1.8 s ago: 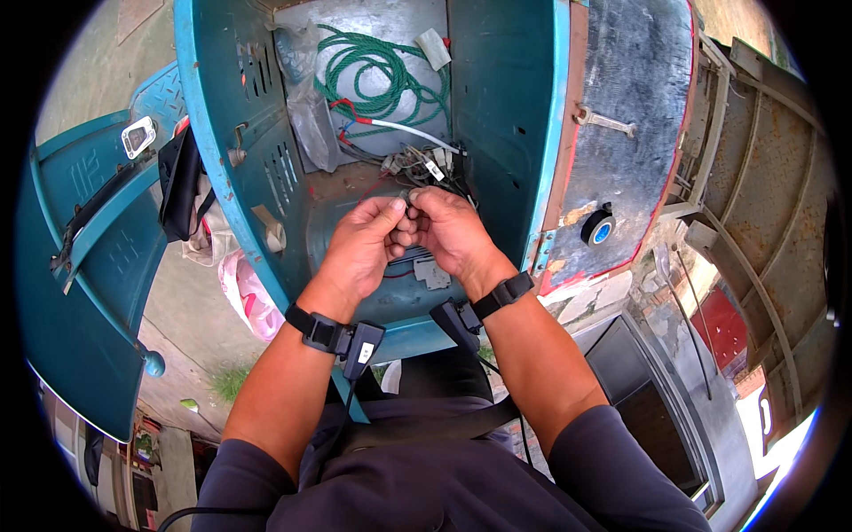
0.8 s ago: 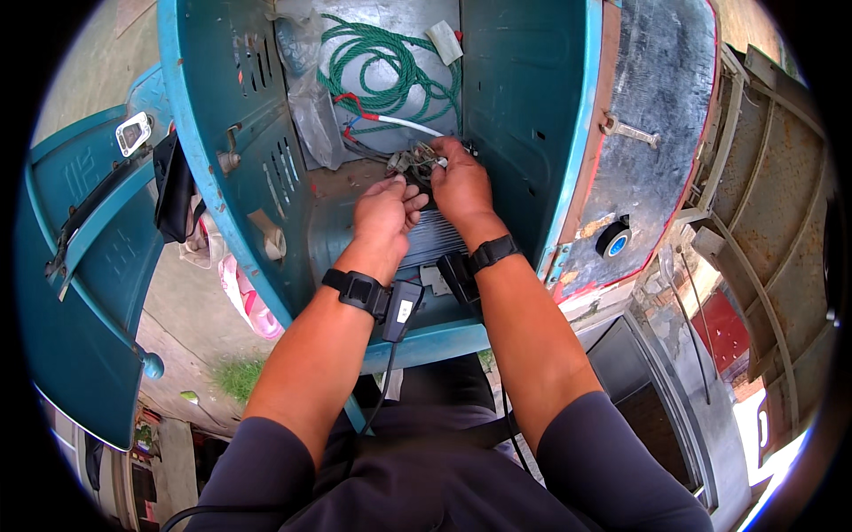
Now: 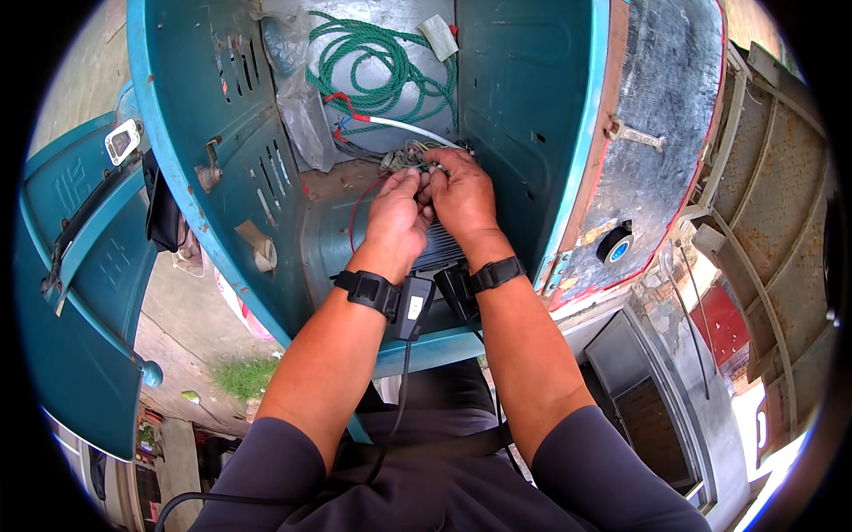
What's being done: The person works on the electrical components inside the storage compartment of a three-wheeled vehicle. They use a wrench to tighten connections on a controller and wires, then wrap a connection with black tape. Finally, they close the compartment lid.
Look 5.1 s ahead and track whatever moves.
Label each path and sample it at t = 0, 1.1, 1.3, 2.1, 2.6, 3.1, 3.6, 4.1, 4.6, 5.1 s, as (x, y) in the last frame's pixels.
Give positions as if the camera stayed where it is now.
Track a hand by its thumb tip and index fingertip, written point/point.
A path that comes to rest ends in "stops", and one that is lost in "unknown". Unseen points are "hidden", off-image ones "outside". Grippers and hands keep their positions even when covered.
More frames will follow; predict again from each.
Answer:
strip of black tape: (425, 174) (414, 181) (414, 180) (413, 178) (415, 176) (416, 166) (413, 156) (408, 158) (409, 168) (411, 179)
left hand: (412, 168)/(414, 167) (414, 203)/(415, 166) (416, 205)/(414, 168) (411, 202)/(415, 169) (412, 192)/(411, 172) (406, 166)/(408, 165) (414, 176)/(413, 177) (409, 174)/(410, 178) (408, 177)/(408, 182) (407, 184)/(407, 178)
right hand: (437, 169)/(429, 156) (442, 172)/(424, 157) (440, 174)/(422, 160) (428, 175)/(422, 161) (428, 170)/(423, 166) (427, 172)/(425, 165) (427, 173)/(427, 167) (424, 180)/(422, 172) stops

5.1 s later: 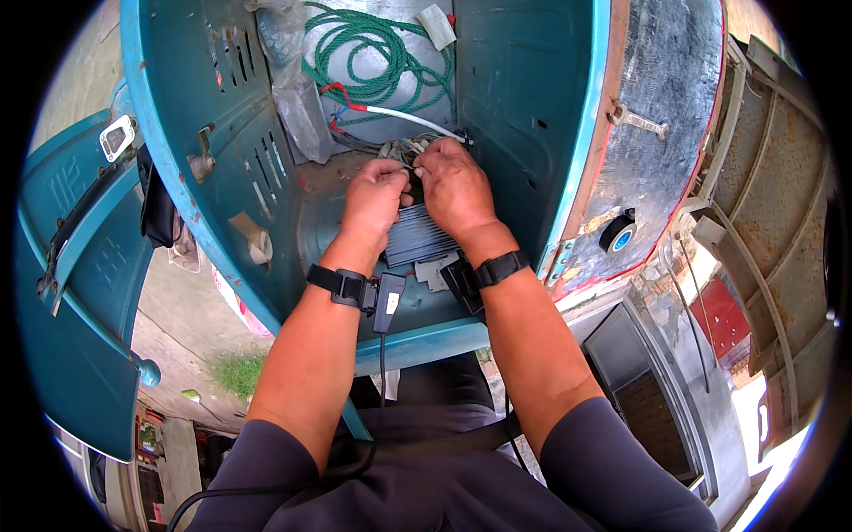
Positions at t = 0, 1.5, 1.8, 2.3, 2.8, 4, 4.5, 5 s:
left hand: (405, 174)/(404, 169) (397, 146)/(399, 156) (392, 167)/(396, 168) (403, 167)/(405, 173) (403, 160)/(402, 169) (398, 159)/(395, 166) (400, 156)/(402, 165) (405, 166)/(405, 177)
right hand: (424, 169)/(420, 165) (416, 170)/(418, 167) (420, 169)/(421, 167) (417, 182)/(418, 171) (416, 177)/(417, 169) (421, 168)/(424, 163) (418, 173)/(423, 171) (415, 186)/(417, 178)

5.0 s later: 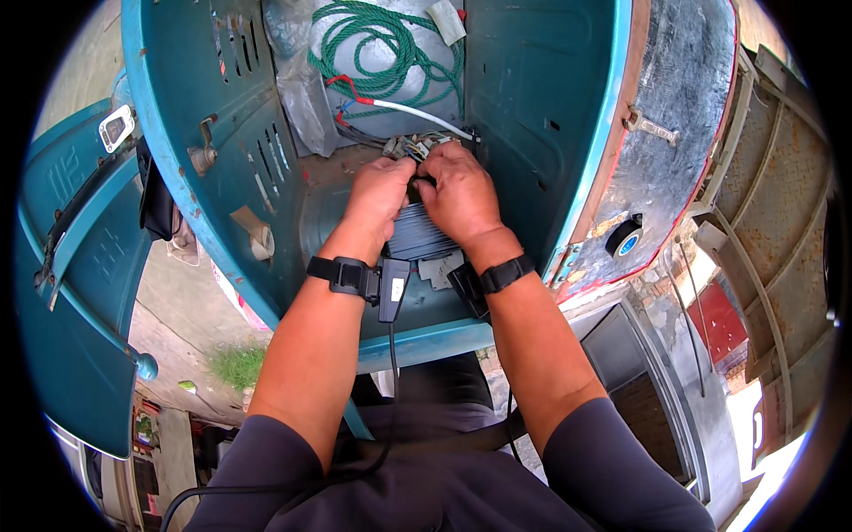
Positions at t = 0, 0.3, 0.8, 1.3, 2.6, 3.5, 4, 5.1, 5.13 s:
left hand: (411, 162)/(412, 173) (410, 162)/(411, 169) (410, 155)/(409, 166) (399, 148)/(396, 159) (409, 156)/(408, 165) (405, 143)/(404, 159) (407, 162)/(407, 162) (410, 151)/(408, 165) (410, 150)/(409, 165)
right hand: (421, 182)/(424, 175) (424, 180)/(427, 172) (428, 166)/(435, 162) (425, 170)/(430, 166) (425, 174)/(430, 169) (424, 173)/(427, 168) (428, 169)/(430, 165) (421, 175)/(424, 170) (421, 175)/(424, 170)

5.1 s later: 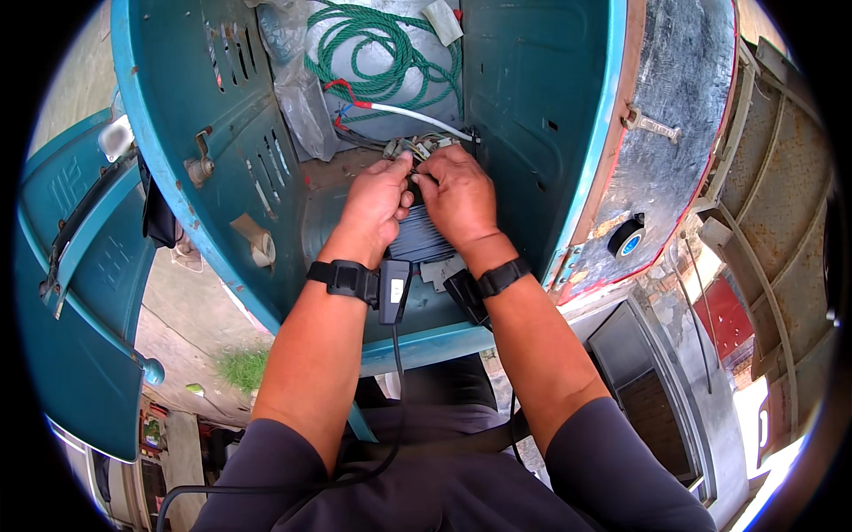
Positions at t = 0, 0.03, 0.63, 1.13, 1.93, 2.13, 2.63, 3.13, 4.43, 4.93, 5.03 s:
left hand: (410, 153)/(408, 168) (410, 153)/(409, 168) (407, 156)/(412, 162) (407, 156)/(404, 168) (401, 151)/(408, 163) (404, 154)/(410, 167) (405, 156)/(408, 169) (412, 161)/(413, 174) (396, 152)/(403, 164) stops
right hand: (421, 177)/(424, 172) (421, 177)/(424, 172) (424, 174)/(426, 169) (419, 181)/(422, 176) (421, 178)/(422, 173) (424, 175)/(423, 170) (429, 177)/(432, 154) stops

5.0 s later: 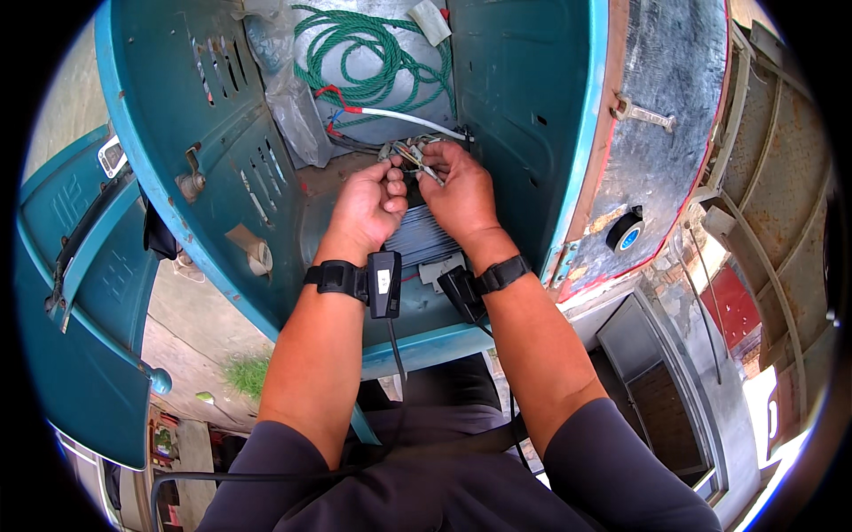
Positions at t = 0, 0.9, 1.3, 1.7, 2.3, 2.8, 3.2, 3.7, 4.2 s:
wire bundle with white terminal block: (413, 154) (418, 155) (428, 153) (423, 155) (419, 158) (423, 155) (422, 155) (426, 154) (432, 151)
left hand: (385, 159)/(394, 161) (359, 168)/(366, 160) (262, 253)/(243, 224) (254, 234)/(239, 214) (260, 234)/(242, 212) stops
right hand: (422, 175)/(426, 151) (441, 157)/(440, 142) (463, 146)/(458, 136) (459, 145)/(442, 127) (437, 136)/(443, 128) (439, 127)/(436, 116) (437, 121)/(442, 113) (439, 118)/(443, 111) (441, 114)/(447, 109)

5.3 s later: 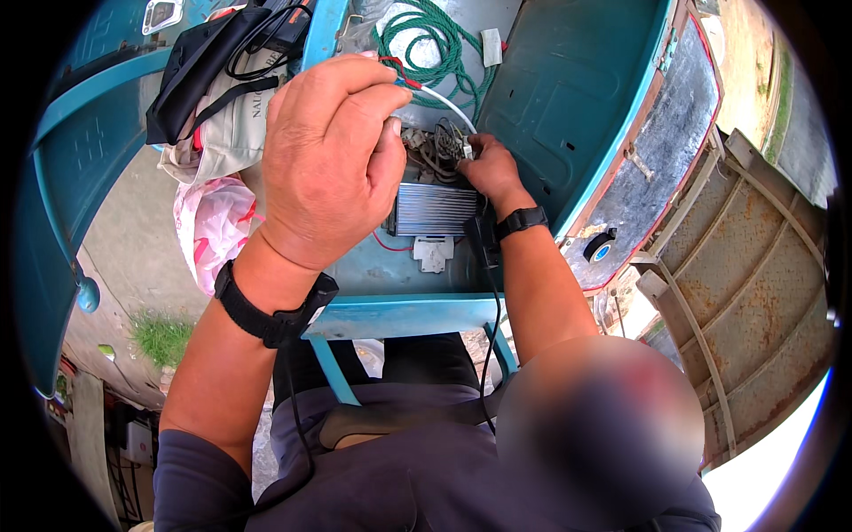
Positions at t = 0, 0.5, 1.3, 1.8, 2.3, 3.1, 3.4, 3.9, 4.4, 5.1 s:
right hand: (459, 157)/(471, 140) (472, 151)/(476, 147) (477, 145)/(473, 145) (466, 148)/(468, 148) (478, 146)/(476, 145) (470, 136)/(463, 142) (464, 137)/(461, 145) (465, 145)/(464, 145) (465, 150)/(467, 147) (454, 174)/(467, 160)

